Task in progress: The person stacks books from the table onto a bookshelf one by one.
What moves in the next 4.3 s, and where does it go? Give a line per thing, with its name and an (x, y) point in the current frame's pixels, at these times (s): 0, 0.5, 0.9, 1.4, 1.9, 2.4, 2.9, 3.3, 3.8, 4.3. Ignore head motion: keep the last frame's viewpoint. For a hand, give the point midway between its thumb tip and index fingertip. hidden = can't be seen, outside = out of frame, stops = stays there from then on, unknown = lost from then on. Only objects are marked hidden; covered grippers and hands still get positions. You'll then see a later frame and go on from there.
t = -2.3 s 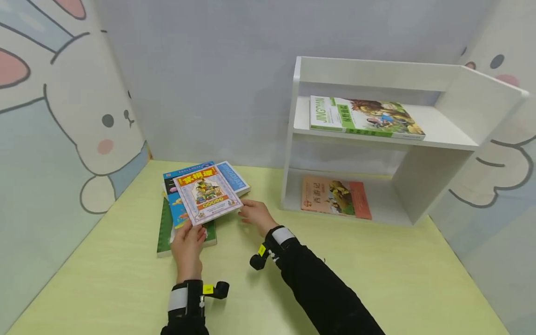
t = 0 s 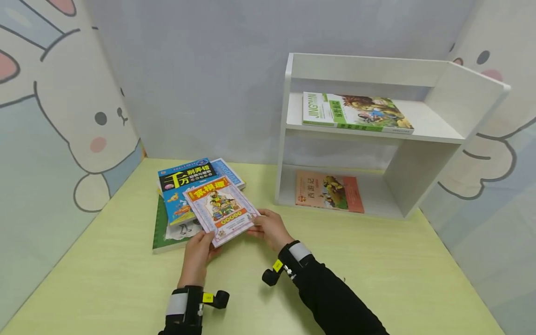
white-lilac book with orange title banner: (222, 209) (228, 218) (236, 226) (258, 230) (273, 239) (278, 246) (277, 233) (272, 226) (288, 222) (308, 222)
left hand: (219, 231) (219, 226) (213, 222) (221, 220) (239, 227) (246, 229) (242, 221) (237, 218) (254, 221) (273, 229)
right hand: (256, 215) (265, 218) (280, 219) (301, 219) (314, 220) (318, 223) (318, 219) (311, 231) (329, 230) (349, 231)

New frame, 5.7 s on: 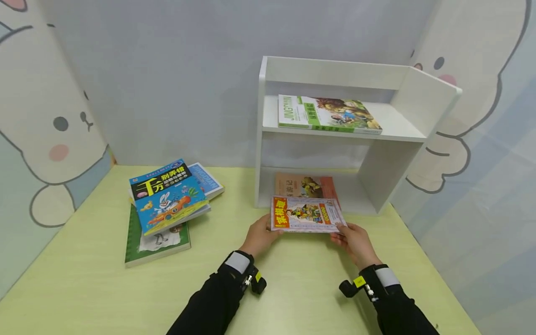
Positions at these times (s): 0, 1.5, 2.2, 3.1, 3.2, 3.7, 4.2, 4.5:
white-lilac book with orange title banner: (307, 214) (308, 194) stops
left hand: (283, 222) (285, 205) (282, 203) (284, 201) (285, 202) (282, 206) (286, 214) (281, 215)
right hand: (341, 223) (341, 209) (334, 207) (332, 205) (333, 205) (331, 208) (317, 214) (287, 212)

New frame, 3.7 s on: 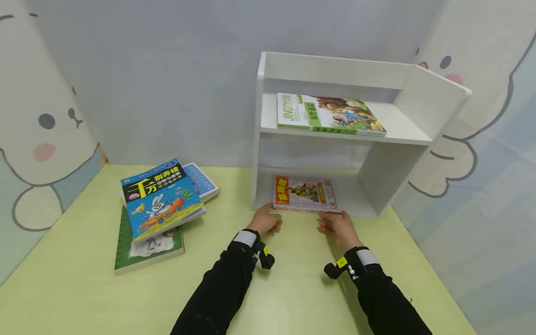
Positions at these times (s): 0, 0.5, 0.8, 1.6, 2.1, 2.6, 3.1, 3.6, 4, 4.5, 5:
blue and black book with rabbit cover: (162, 197) (162, 197) (162, 197) (162, 197) (162, 198) (162, 197) (167, 203) (174, 213) (176, 214) (188, 219) (197, 222)
left hand: (280, 208) (284, 218) (279, 219) (154, 215) (136, 226) (140, 227) (157, 232) (170, 238) (173, 243) (178, 248) (183, 250)
right hand: (330, 211) (317, 217) (285, 216) (231, 219) (214, 207) (207, 204) (211, 206) (216, 214) (218, 218) (229, 226) (237, 232)

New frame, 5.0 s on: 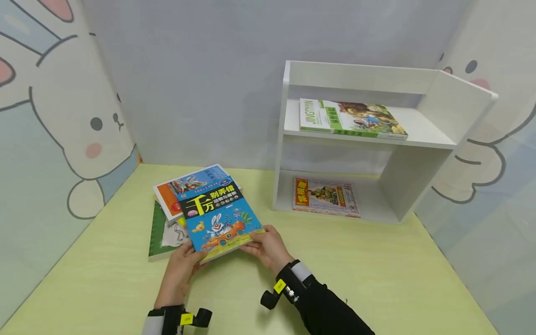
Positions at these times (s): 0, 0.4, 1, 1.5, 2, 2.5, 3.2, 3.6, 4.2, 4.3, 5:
blue and black book with rabbit cover: (221, 218) (227, 220) (237, 236) (253, 243) (263, 248) (266, 249) (262, 231) (270, 232) (295, 229) (304, 229) (329, 219)
left hand: (209, 243) (214, 238) (214, 233) (212, 231) (221, 237) (223, 236) (220, 228) (228, 230) (255, 230) (264, 229) (296, 220)
right hand: (258, 229) (268, 231) (286, 236) (306, 234) (315, 228) (317, 226) (308, 239) (316, 240) (342, 239) (351, 239) (374, 230)

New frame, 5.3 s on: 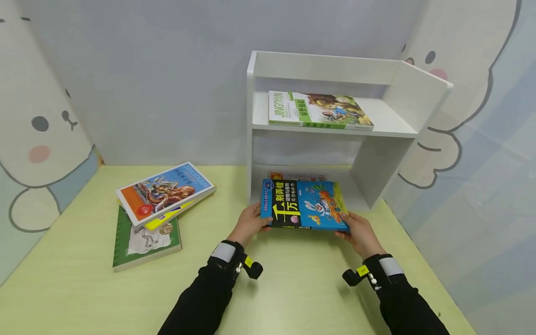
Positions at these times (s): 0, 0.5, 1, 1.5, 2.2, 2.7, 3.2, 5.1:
blue and black book with rabbit cover: (304, 204) (300, 198) (303, 192) (302, 191) (300, 184) stops
left hand: (271, 209) (269, 206) (269, 206) (271, 211) (274, 202) (277, 199) (277, 198) (125, 221)
right hand: (346, 211) (342, 207) (339, 207) (337, 208) (336, 202) (335, 201) (335, 201) (256, 226)

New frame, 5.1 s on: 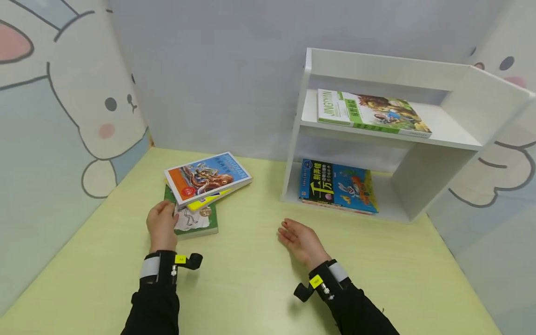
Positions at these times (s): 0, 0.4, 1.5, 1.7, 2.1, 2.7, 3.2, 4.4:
blue and orange book with octopus cover: (208, 177) (208, 177) (208, 182) (211, 186) (226, 204) (233, 209) (238, 215) (250, 251)
left hand: (175, 200) (176, 197) (201, 206) (209, 213) (231, 230) (214, 225) (207, 227) (213, 220)
right hand: (292, 221) (284, 225) (277, 232) (271, 231) (248, 224) (256, 225) (264, 228) (287, 243)

